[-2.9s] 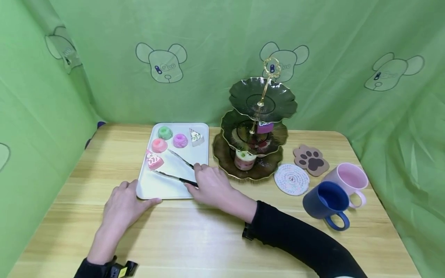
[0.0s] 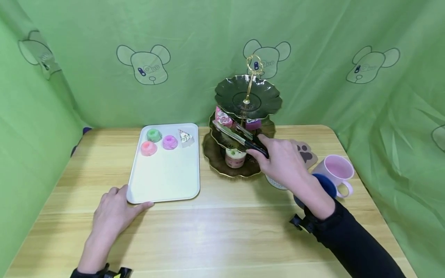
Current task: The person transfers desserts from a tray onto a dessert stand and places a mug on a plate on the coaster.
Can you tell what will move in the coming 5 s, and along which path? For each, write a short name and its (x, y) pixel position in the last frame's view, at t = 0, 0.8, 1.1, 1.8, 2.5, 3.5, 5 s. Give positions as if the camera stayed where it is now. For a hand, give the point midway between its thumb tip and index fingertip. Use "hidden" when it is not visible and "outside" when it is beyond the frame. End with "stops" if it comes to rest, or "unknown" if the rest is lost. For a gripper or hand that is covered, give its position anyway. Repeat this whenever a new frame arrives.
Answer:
metal tongs with black handles: (245, 139) (247, 139) (247, 140) (244, 142) (203, 156) (198, 151) (213, 153)
right hand: (255, 143) (257, 144) (257, 144) (255, 147) (215, 161) (207, 158) (223, 159)

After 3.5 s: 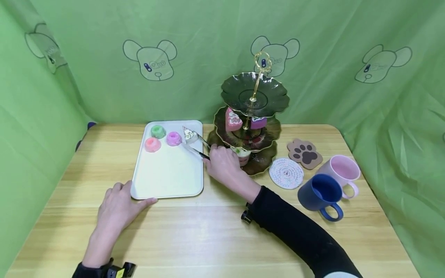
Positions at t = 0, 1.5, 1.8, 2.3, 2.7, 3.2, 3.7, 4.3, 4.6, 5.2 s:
metal tongs with black handles: (202, 149) (218, 151) (238, 148) (272, 147) (278, 149) (277, 151) (277, 151) (275, 150) (277, 149) (269, 159)
white cake slice: (190, 135) (196, 132) (213, 126) (247, 125) (253, 127) (252, 129) stops
right hand: (211, 155) (229, 157) (250, 157) (285, 159) (288, 156) (286, 159) (287, 158) (286, 157) (288, 154) (278, 164)

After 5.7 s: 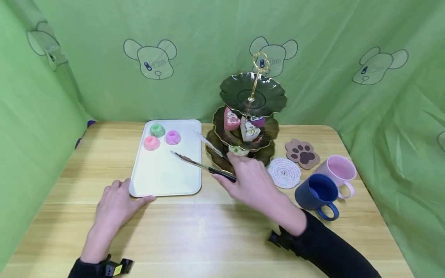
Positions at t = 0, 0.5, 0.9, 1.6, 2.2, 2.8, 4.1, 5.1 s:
metal tongs with black handles: (214, 161) (195, 155) (190, 152) (188, 147) (193, 148) (214, 139) (299, 112) (286, 101)
purple round dessert: (173, 137) (173, 137) (173, 137) (173, 137) (176, 138) (184, 120) (266, 90) (257, 85)
right hand: (222, 166) (203, 158) (197, 156) (197, 153) (203, 156) (225, 150) (317, 121) (296, 105)

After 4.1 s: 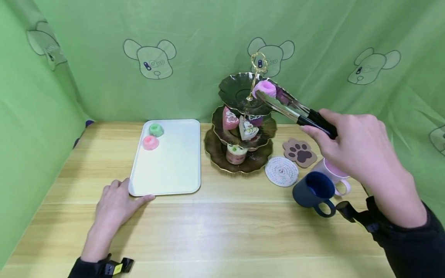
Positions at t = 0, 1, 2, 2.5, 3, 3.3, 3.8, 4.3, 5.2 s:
metal tongs with black handles: (296, 111) (284, 100) (285, 99) (308, 99) (278, 131) (234, 146) (186, 150) (173, 151) (168, 150)
purple round dessert: (265, 90) (256, 85) (257, 85) (262, 87) stops
right hand: (314, 120) (294, 105) (295, 104) (321, 108) (291, 138) (242, 149) (196, 152) (182, 155) (177, 158)

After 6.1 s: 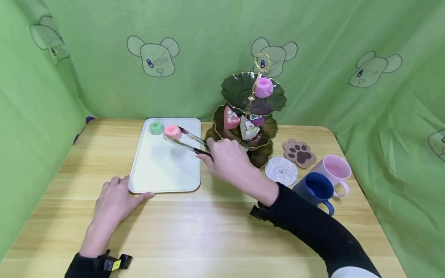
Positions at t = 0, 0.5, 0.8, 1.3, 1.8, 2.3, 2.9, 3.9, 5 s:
metal tongs with black handles: (196, 144) (224, 127) (242, 116) (265, 108) (266, 106) (264, 105) (264, 105) (257, 100) (178, 128)
pink round dessert: (172, 132) (191, 105) (207, 90) (234, 83) (238, 86) (236, 88) stops
right hand: (206, 152) (232, 132) (254, 129) (275, 113) (275, 113) (274, 118) (275, 120) (268, 110) (187, 130)

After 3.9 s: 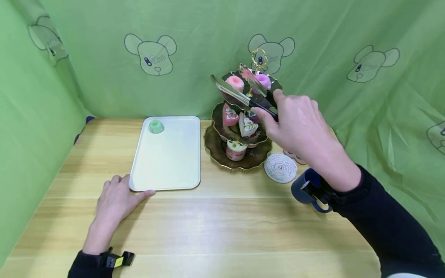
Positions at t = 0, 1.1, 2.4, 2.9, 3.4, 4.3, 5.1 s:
metal tongs with black handles: (255, 97) (177, 126) (169, 132) (172, 132) (182, 136) (242, 121) (287, 111)
green round dessert: (156, 127) (156, 127) (156, 125) (158, 125) (162, 128) (203, 95) (253, 90)
right hand: (265, 107) (185, 128) (176, 141) (180, 140) (191, 144) (253, 130) (300, 117)

